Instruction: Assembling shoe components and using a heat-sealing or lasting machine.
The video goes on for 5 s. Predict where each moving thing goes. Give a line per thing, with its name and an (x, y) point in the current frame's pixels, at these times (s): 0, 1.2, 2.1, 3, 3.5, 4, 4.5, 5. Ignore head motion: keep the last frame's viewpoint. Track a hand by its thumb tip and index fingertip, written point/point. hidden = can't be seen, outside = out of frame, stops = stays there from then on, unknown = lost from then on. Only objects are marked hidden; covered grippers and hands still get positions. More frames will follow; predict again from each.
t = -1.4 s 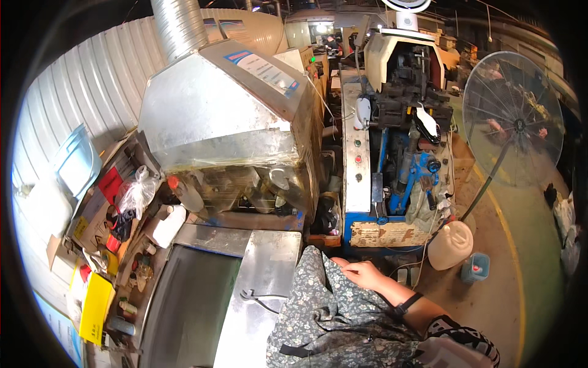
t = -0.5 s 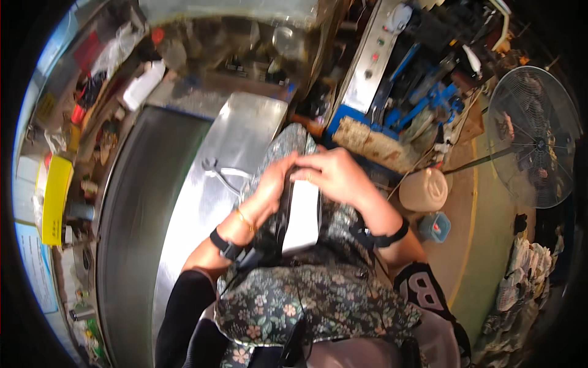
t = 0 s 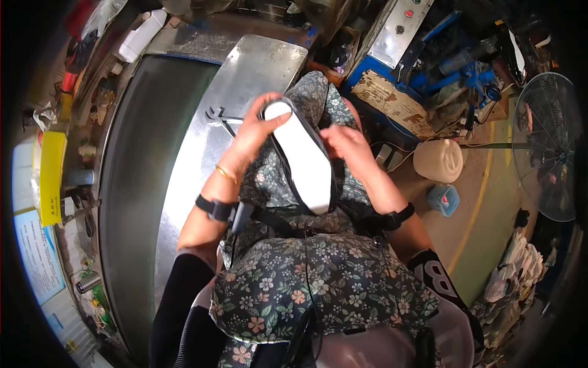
black shoe on a last with white insole: (301, 158) (284, 151) (315, 196) (304, 185) (316, 185) (319, 180) (332, 193) (313, 191)
metal lasting pliers: (223, 120) (223, 120) (223, 120) (343, 144) (384, 183) (374, 186) (404, 222) (387, 190)
left hand: (290, 115)/(286, 100) (277, 133)/(262, 119) (327, 195)/(328, 180) (315, 176)/(320, 168) (319, 184)/(324, 173) (321, 168)/(326, 168) (342, 187)/(344, 178) (332, 201)/(336, 173)
right hand: (324, 132)/(311, 138) (291, 146)/(293, 126) (330, 165)/(327, 162) (332, 160)/(336, 166) (360, 190)/(362, 189) (357, 190)/(362, 186) (373, 226)/(379, 224) (372, 196)/(376, 203)

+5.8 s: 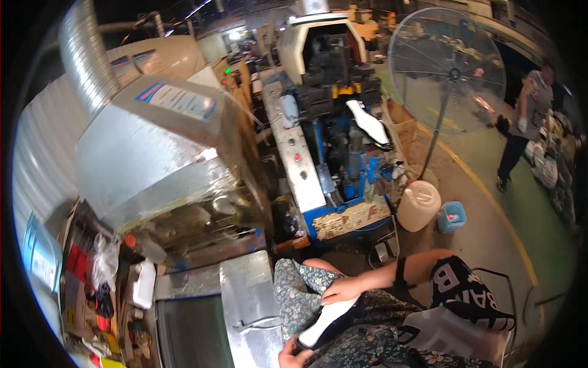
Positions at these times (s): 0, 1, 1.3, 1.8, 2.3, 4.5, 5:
black shoe on a last with white insole: (325, 320) (298, 328) (299, 316) (331, 299) (329, 300) (336, 296) (345, 297)
left hand: (299, 344)/(298, 334) (263, 293)/(268, 300) (284, 278)/(287, 274) (330, 278)/(334, 278) (326, 298)/(334, 301) outside (322, 283)/(326, 279)
right hand: (321, 305)/(323, 307) (264, 289)/(266, 291) (281, 280)/(272, 296) (329, 256)/(318, 268) (328, 257)/(318, 265) (338, 250)/(329, 255) (346, 253)/(342, 260)

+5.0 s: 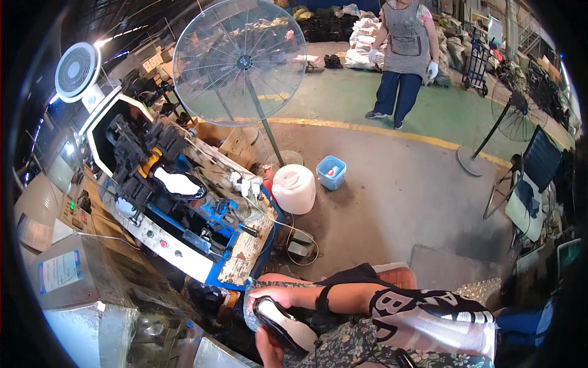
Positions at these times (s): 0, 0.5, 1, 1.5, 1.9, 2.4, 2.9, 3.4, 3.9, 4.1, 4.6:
left hand: (258, 329)/(261, 321) (268, 326)/(285, 317) (267, 327)/(286, 317) (267, 326)/(286, 317) (266, 323)/(287, 315) (267, 327)/(287, 317) (266, 326)/(286, 317) (267, 326)/(287, 317) (272, 325)/(282, 318) stops

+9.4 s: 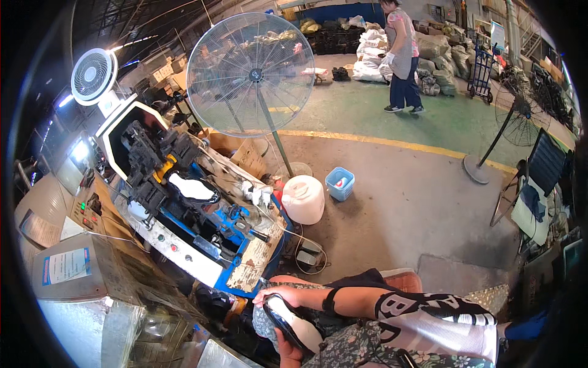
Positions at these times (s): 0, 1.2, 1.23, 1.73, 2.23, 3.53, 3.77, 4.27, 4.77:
black shoe on a last with white insole: (292, 325) (289, 330) (291, 327) (293, 323) (292, 324) (292, 328) (283, 338) outside outside
black shoe on a last with white insole: (194, 189) (194, 189) (194, 189) (194, 189) (194, 189) (194, 189) (194, 189) (182, 185) (212, 357)
left hand: (273, 330)/(292, 320) (269, 341)/(286, 338) (272, 337)/(288, 331) (270, 321)/(284, 313) (276, 330)/(289, 322) (277, 336)/(296, 327) (275, 351)/(293, 339) outside outside
right hand: (262, 292)/(256, 300) (255, 299)/(249, 307) (259, 296)/(253, 304) (263, 293)/(257, 301) (261, 292)/(255, 300) (261, 296)/(255, 307) (249, 306)/(244, 313) (199, 198)/(187, 177) (265, 359)/(220, 332)

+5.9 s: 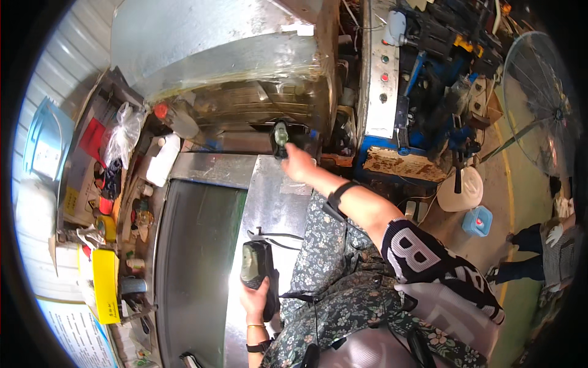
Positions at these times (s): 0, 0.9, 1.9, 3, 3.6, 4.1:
black shoe on a last with white insole: (258, 276) (482, 73) (480, 67) (486, 55) (475, 61) (475, 61)
black shoe on a last with white insole: (280, 138) (278, 125) stops
black shoe on a last with white insole: (190, 361) (190, 361) (190, 361) (190, 361) outside hidden
left hand: (267, 278)/(250, 272) (321, 262)/(321, 253) (321, 253)/(321, 246) (273, 257)/(272, 254) (204, 356)/(200, 360) (198, 276)/(193, 271)
right hand: (281, 164)/(286, 149) (479, 99)/(483, 75) (483, 96)/(479, 70) (477, 82)/(474, 65) (404, 157)/(402, 148) (423, 220)/(424, 216)

